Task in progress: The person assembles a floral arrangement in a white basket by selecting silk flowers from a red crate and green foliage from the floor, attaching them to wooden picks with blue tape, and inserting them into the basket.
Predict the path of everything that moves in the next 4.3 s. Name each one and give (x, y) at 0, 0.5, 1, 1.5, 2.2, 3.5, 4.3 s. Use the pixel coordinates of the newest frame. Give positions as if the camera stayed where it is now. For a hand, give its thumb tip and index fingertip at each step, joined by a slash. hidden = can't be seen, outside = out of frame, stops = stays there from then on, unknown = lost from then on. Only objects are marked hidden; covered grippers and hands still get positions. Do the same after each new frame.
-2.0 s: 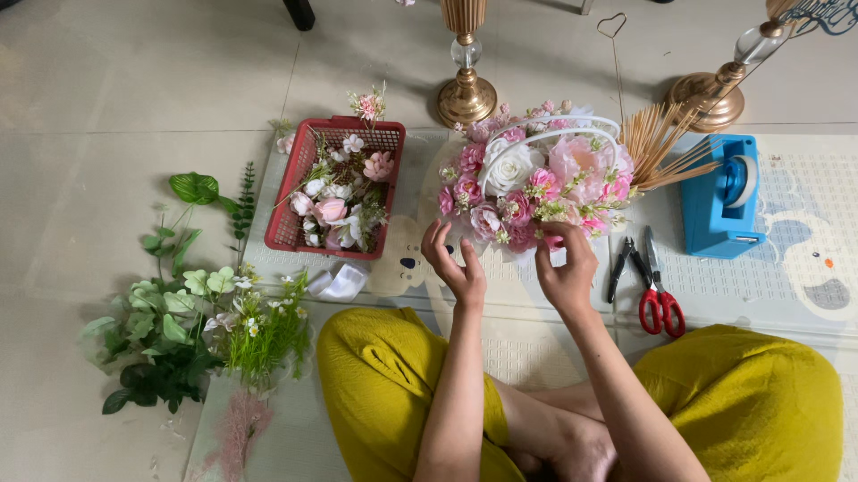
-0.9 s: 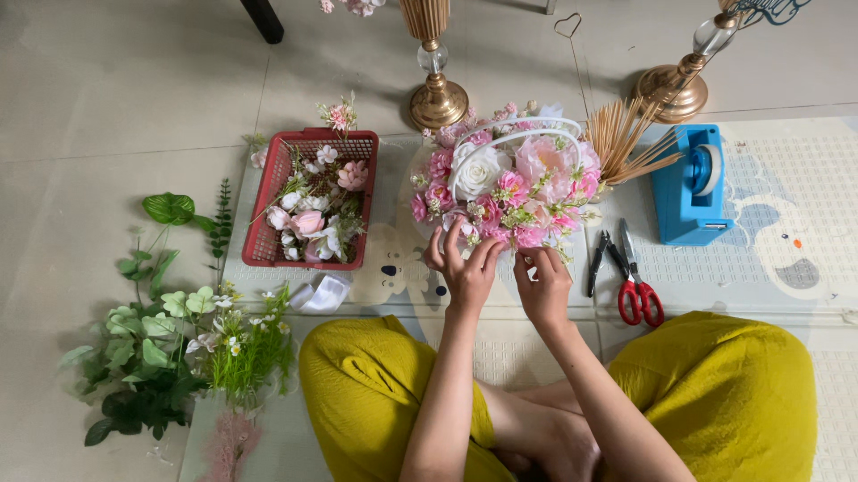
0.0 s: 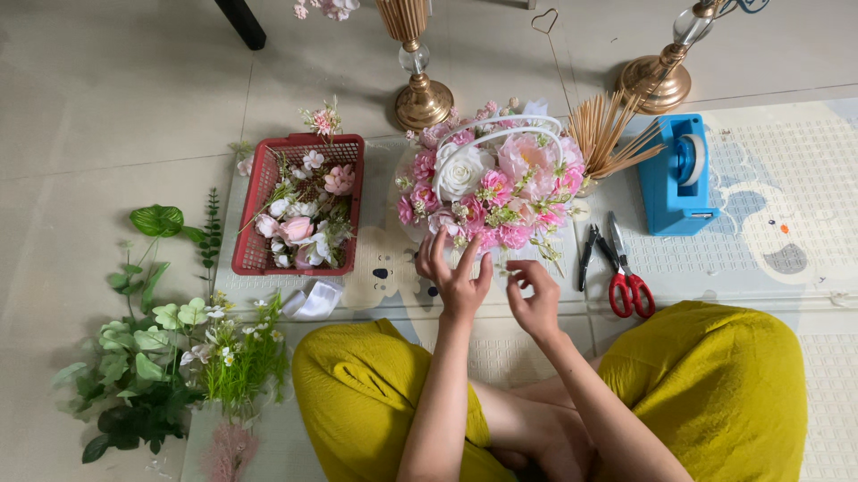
left hand: (489, 253)/(481, 239) (483, 268)/(480, 246) (485, 262)/(488, 244) (480, 264)/(481, 244) (500, 266)/(493, 239) (489, 273)/(487, 233) (496, 269)/(493, 233)
right hand: (513, 278)/(507, 266) (551, 250)/(559, 251) (489, 231)/(499, 229) (485, 246)/(487, 235) (486, 232)/(485, 211) (498, 277)/(488, 228) (496, 286)/(487, 259)

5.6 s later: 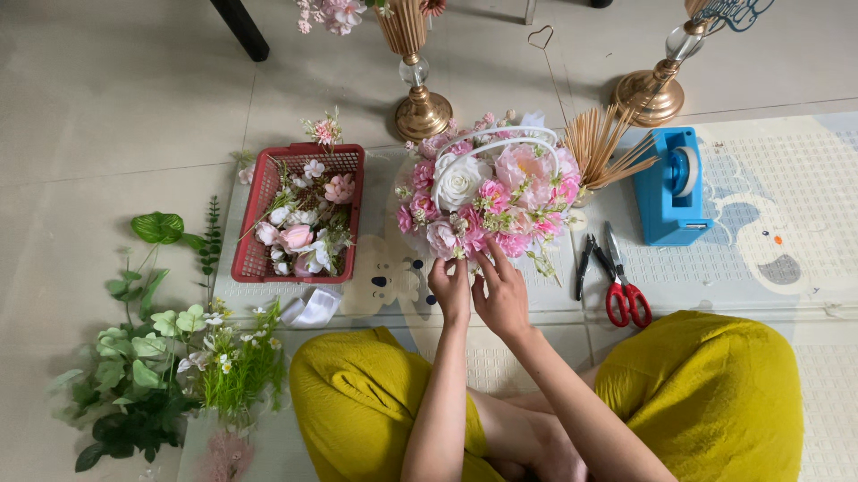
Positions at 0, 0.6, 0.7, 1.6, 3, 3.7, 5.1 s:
pale pink silk rose on a pick: (267, 233) (267, 233) (267, 233) (267, 233) (267, 233) hidden (581, 333)
left hand: (462, 256)/(461, 252) (469, 246)/(469, 240) (473, 249)/(469, 245) (406, 266)/(383, 262) (309, 238)/(301, 229) (278, 236)/(280, 226) (591, 361)/(585, 342)
right hand: (481, 276)/(474, 250) (494, 280)/(485, 258) (496, 279)/(490, 251) (568, 345)/(550, 317) (560, 267)/(548, 248) (552, 273)/(549, 263) (559, 324)/(558, 314)

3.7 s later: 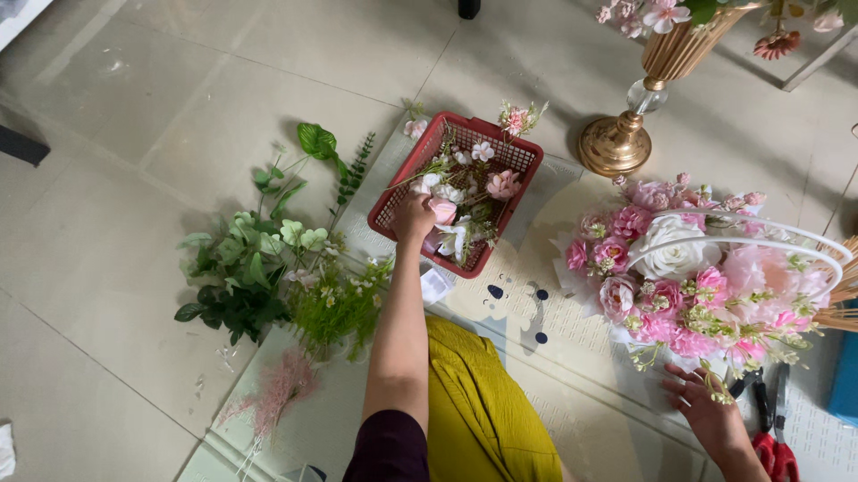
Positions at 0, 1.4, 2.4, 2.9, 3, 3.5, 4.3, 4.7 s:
pale pink silk rose on a pick: hidden outside (651, 417) (624, 389) (659, 426) (757, 444) (754, 444) (736, 428)
left hand: (426, 207)/(430, 197) outside (664, 439)/(659, 429) (634, 406)/(633, 404) (662, 434)/(659, 428) (653, 427)/(677, 429) (629, 397)/(638, 399) (629, 405)/(641, 413)
right hand: (692, 385)/(694, 372) (716, 469)/(720, 457) (657, 450)/(650, 454) (663, 444)/(665, 418) (669, 459)/(680, 412) (731, 447)/(762, 417) (731, 459)/(760, 414) (728, 468)/(743, 408)

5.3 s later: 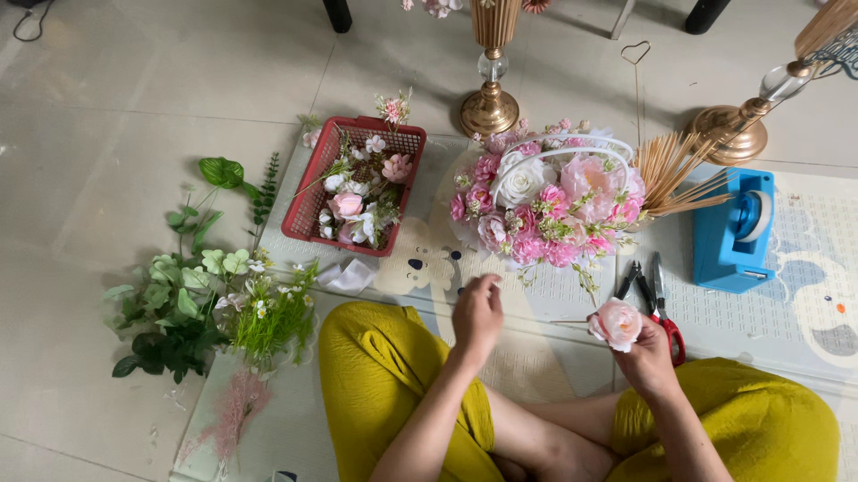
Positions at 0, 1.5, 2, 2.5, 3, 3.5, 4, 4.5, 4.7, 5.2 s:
pale pink silk rose on a pick: (618, 324) (495, 205) (491, 205) (485, 211) (489, 211) stops
left hand: (494, 291)/(497, 280) (490, 239)/(491, 234) (489, 239)/(489, 227) (479, 228)/(482, 222) (457, 214)/(457, 213) (444, 212)/(447, 204) (444, 211)/(446, 203) (487, 234)/(477, 231) (493, 239)/(473, 228) (484, 229)/(449, 190)
right hand: (600, 335)/(600, 319) (514, 212)/(505, 199) (503, 220)/(498, 208) (496, 216)/(487, 211) (500, 219)/(496, 218) (503, 223)/(494, 215) (502, 226)/(492, 215) (502, 218)/(496, 213) (499, 229)/(493, 215) (505, 232)/(504, 206)

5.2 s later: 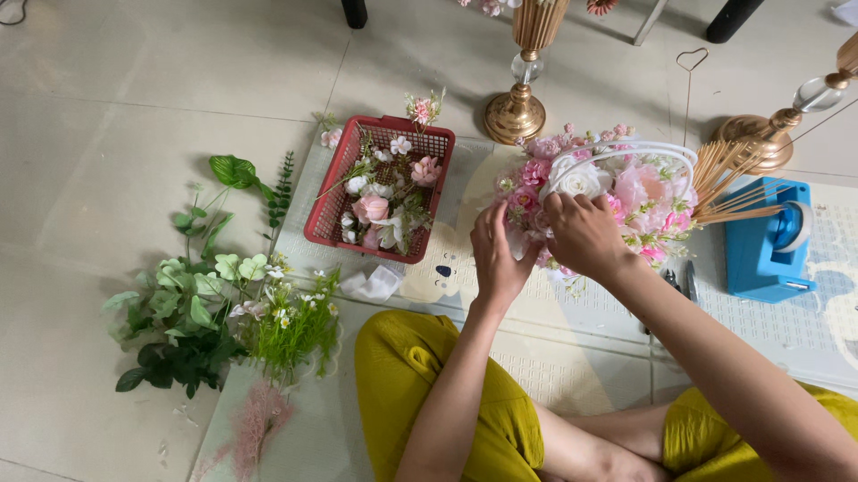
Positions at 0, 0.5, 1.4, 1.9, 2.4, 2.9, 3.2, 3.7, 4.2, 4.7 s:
pale pink silk rose on a pick: (539, 222) (537, 230) (542, 242) (328, 225) (348, 230) (369, 235) stops
deeper pink silk peony: (370, 237) (370, 237) (370, 237) (370, 237) hidden hidden hidden (397, 201) (571, 248) (620, 213)
left hand: (540, 240)/(505, 199) (541, 247)/(528, 215) (551, 245)/(545, 232) (325, 221)/(315, 219) (357, 230)/(363, 227) (381, 236)/(364, 227) (393, 236)/(367, 227) (387, 198)/(385, 195) (568, 252)/(553, 211) (523, 225)/(520, 216)
right hand: (553, 242)/(554, 216) (552, 243)/(549, 212) (543, 262)/(523, 215) (673, 323)/(677, 262) (668, 345)/(665, 304) (650, 349)/(646, 317) (664, 357)/(657, 325) (639, 360)/(631, 327) (569, 291)/(598, 217) (616, 229)/(631, 194)

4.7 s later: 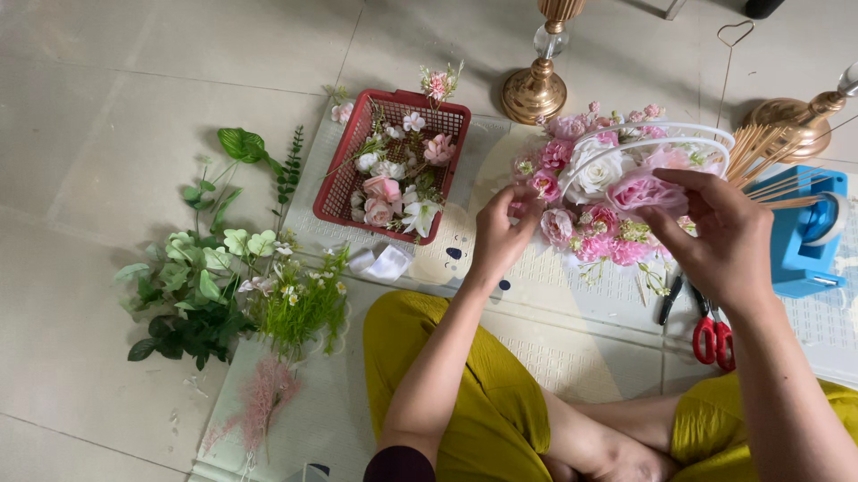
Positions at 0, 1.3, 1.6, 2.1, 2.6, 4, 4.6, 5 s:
deeper pink silk peony: (646, 195) (569, 198) (561, 200) (557, 204) (561, 207) (560, 211) stops
left hand: (540, 206)/(538, 196) (559, 228)/(559, 218) (558, 230)/(555, 218) stops
right hand: (642, 212)/(661, 174) (584, 198)/(579, 182) (575, 209)/(580, 197) (571, 207)/(561, 197) (570, 217)/(579, 209) (572, 212)/(571, 209) stops

